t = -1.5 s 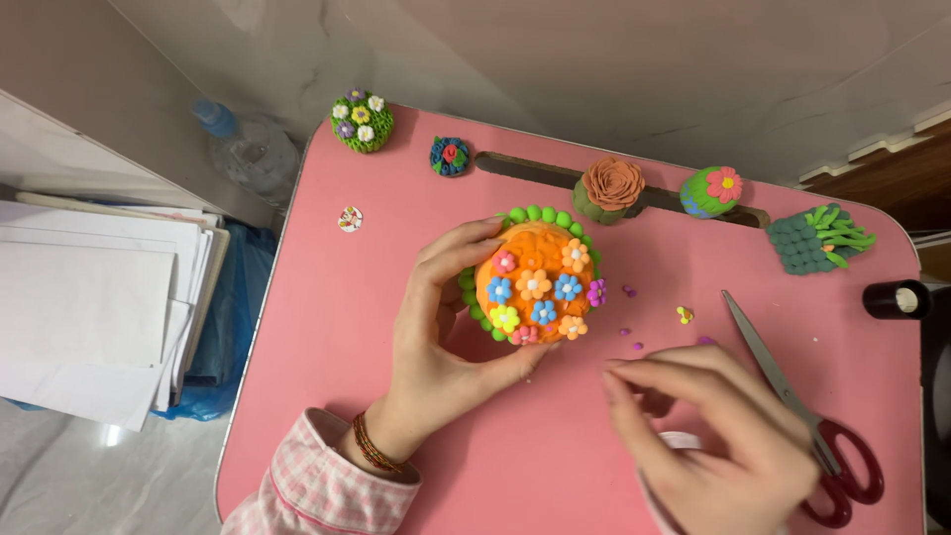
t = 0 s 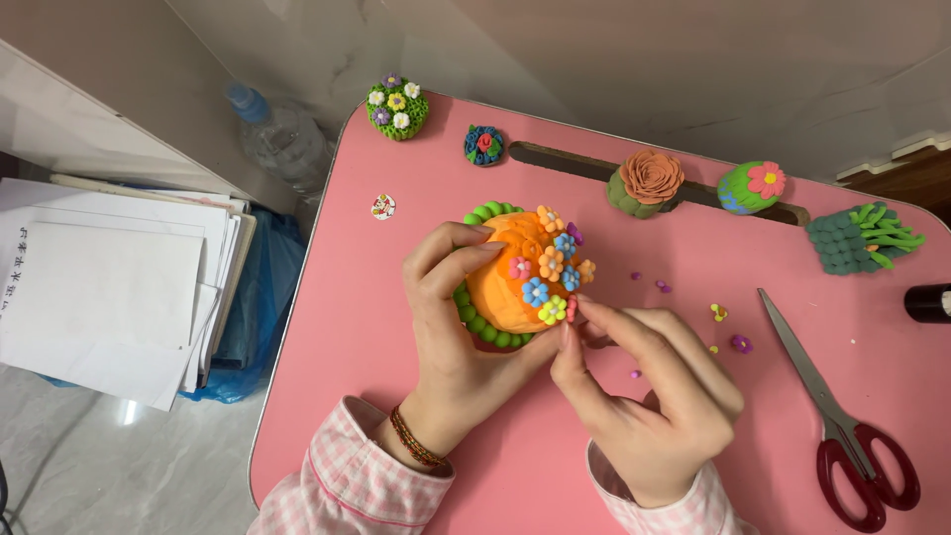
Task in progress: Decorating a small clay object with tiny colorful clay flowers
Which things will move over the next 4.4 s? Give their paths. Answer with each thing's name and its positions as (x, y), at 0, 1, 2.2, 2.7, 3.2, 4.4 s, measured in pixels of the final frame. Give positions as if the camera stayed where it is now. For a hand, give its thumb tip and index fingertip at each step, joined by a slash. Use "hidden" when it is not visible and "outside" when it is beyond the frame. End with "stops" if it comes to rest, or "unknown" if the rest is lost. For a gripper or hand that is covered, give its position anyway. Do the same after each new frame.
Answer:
orange clay pot with green beaded rim and flowers: (516, 276) (524, 271) (524, 267) (522, 267) (519, 263) (513, 311)
tiny pink clay flower: (572, 309) (585, 302) (587, 297) (598, 290) (565, 294) hidden
left hand: (572, 316)/(489, 253) (568, 314)/(505, 257) (573, 308)/(497, 244) (572, 301)/(493, 234) (570, 305)/(490, 238) (509, 349)/(508, 261)
right hand: (582, 309)/(588, 302) (588, 303)/(593, 299) (587, 311)/(592, 288) (609, 297)/(613, 289) (572, 314)/(567, 303) unknown

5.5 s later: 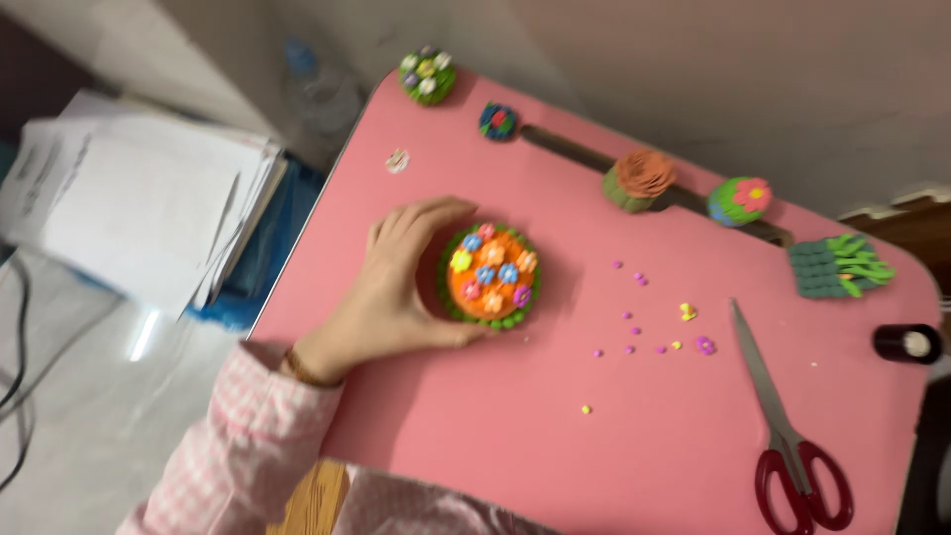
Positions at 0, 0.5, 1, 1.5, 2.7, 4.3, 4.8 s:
tiny purple clay flower with yellow center: (704, 345) (700, 340) (711, 338) (596, 391) (497, 373) (525, 369) (525, 369)
left hand: (490, 337)/(473, 216) (492, 316)/(476, 222) (494, 315)/(484, 220) (578, 420)/(577, 360) (479, 385)/(485, 362) (539, 363)/(554, 316) (552, 326)/(575, 305)

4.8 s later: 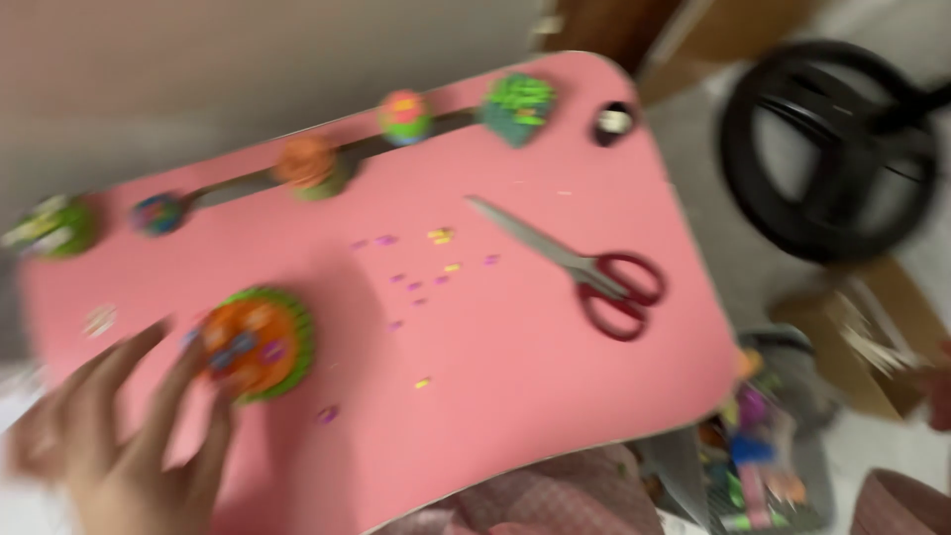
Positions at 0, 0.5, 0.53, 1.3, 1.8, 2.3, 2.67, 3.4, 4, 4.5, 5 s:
small plastic bag of purple clay: (755, 409) (755, 409) (755, 409) (451, 531) hidden hidden hidden outside outside outside outside
left hand: (215, 373)/(199, 341) (265, 430)/(300, 390) (273, 438)/(314, 399) (418, 486)/(429, 453) (329, 457)/(342, 425) (286, 448)/(314, 443) (288, 516)/(304, 514) outside outside outside outside

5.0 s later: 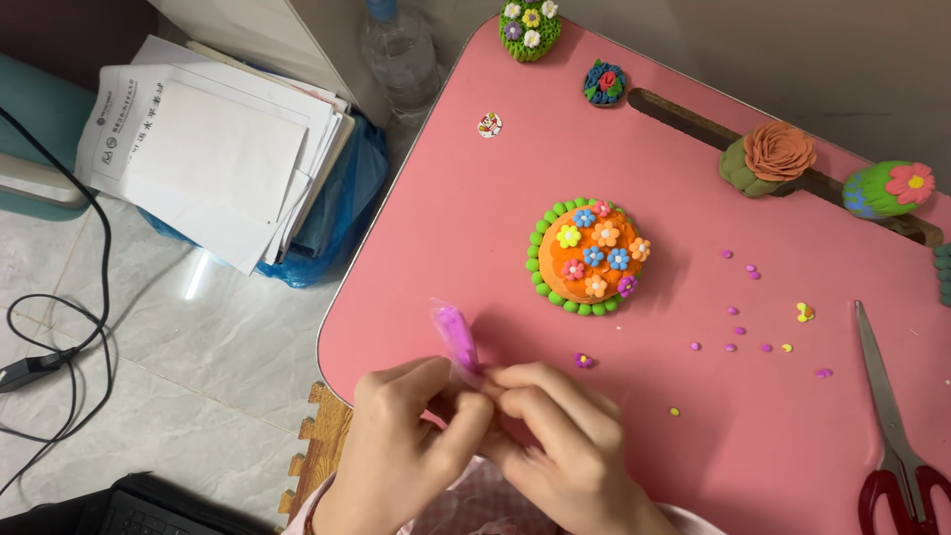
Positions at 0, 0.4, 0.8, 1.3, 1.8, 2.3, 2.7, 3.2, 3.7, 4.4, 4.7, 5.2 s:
small plastic bag of purple clay: (458, 342) (457, 370) (502, 380) (508, 377) hidden hidden hidden hidden hidden hidden hidden hidden
left hand: (472, 394)/(458, 424) (467, 377)/(444, 303) (525, 401)/(516, 385) (514, 395)/(505, 376) (273, 315)/(272, 326) (248, 321)/(222, 318) (578, 352)/(600, 333) (743, 380)/(778, 355) (698, 348)/(702, 338) (534, 368)/(565, 360) (577, 371)/(573, 358) (604, 388)/(594, 380)
right hand: (474, 397)/(495, 396) (516, 397)/(527, 394) (554, 402)/(551, 378) (583, 384)/(584, 378) (775, 347)/(788, 345) (804, 348)/(805, 357) (774, 360)/(780, 348) (747, 364)/(726, 369) (728, 346)/(720, 356) (707, 359)/(696, 349) (725, 363)/(704, 367) (713, 362)/(702, 351)

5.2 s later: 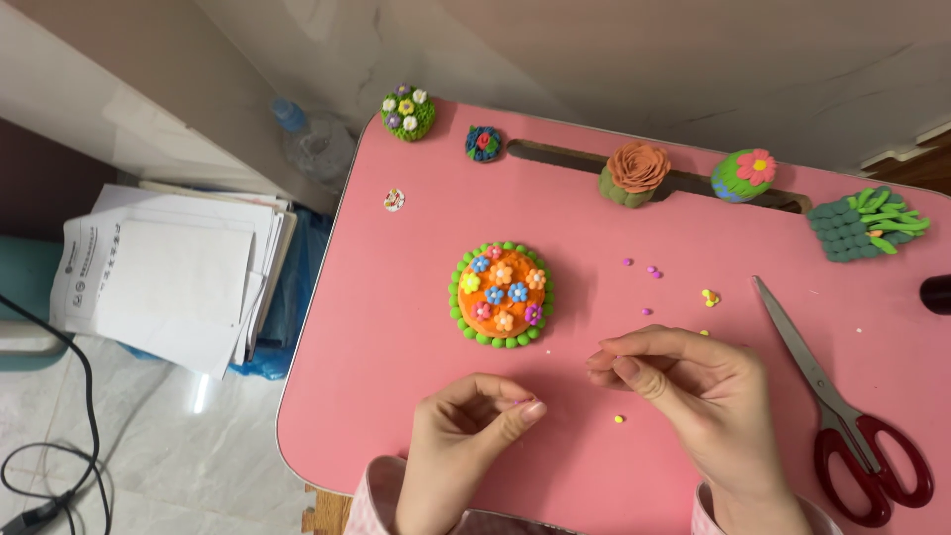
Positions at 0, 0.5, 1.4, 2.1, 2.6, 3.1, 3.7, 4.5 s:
tiny purple clay flower with yellow center: hidden hidden (653, 270) (659, 291) (662, 305) (593, 209) (595, 221) (600, 226)
tiny purple clay petal piece: hidden (689, 315) (693, 265) (677, 279) hidden hidden hidden (674, 240)
left hand: (539, 412)/(530, 406) (597, 346)/(593, 342) (672, 276)/(682, 241) (664, 292)/(674, 253) (652, 290)/(677, 263) (584, 205)/(619, 200) (605, 229)/(604, 202) (598, 232)/(609, 194)
right hand: (620, 365)/(611, 356) (683, 322)/(685, 312) (702, 274)/(694, 262) (693, 282)/(675, 276) (680, 292)/(677, 279) (613, 282)/(625, 266) (667, 280)/(679, 259) (675, 255)/(676, 232)

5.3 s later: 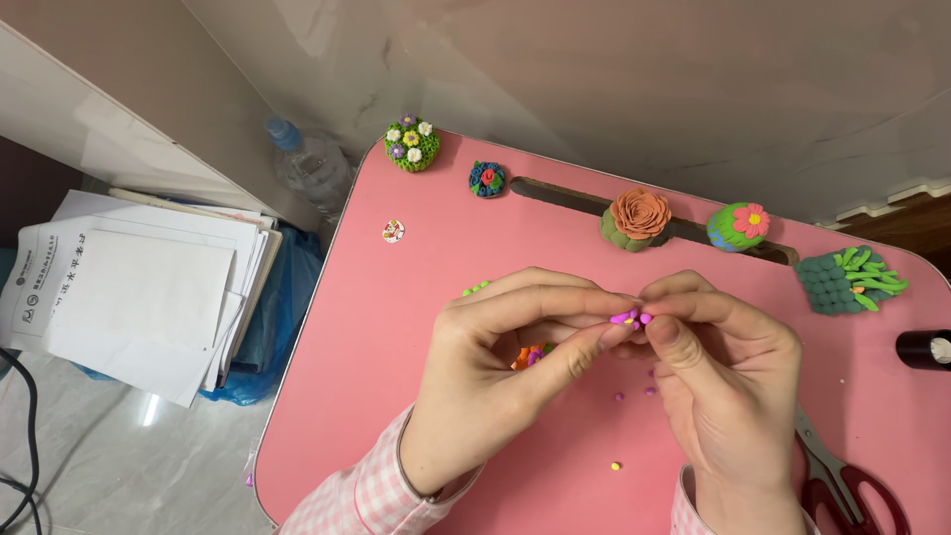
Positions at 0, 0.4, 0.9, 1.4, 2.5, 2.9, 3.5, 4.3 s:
tiny purple clay flower with yellow center: (627, 320) (623, 312) (618, 309) (625, 314) (609, 307) (582, 307) (526, 302) (519, 302)
left hand: (620, 336)/(628, 309) (615, 327)/(625, 305) (606, 317)/(619, 298) (612, 325)/(626, 298) (595, 310)/(604, 294) (501, 310)/(516, 291) (411, 311)/(424, 301) (412, 313)/(425, 306)
right hand: (656, 326)/(653, 315) (656, 324)/(648, 318) (636, 322)/(636, 312) (645, 320)/(633, 310) (628, 329)/(626, 288) (595, 320)/(593, 299) (536, 302)/(529, 296) (524, 301)/(530, 297)

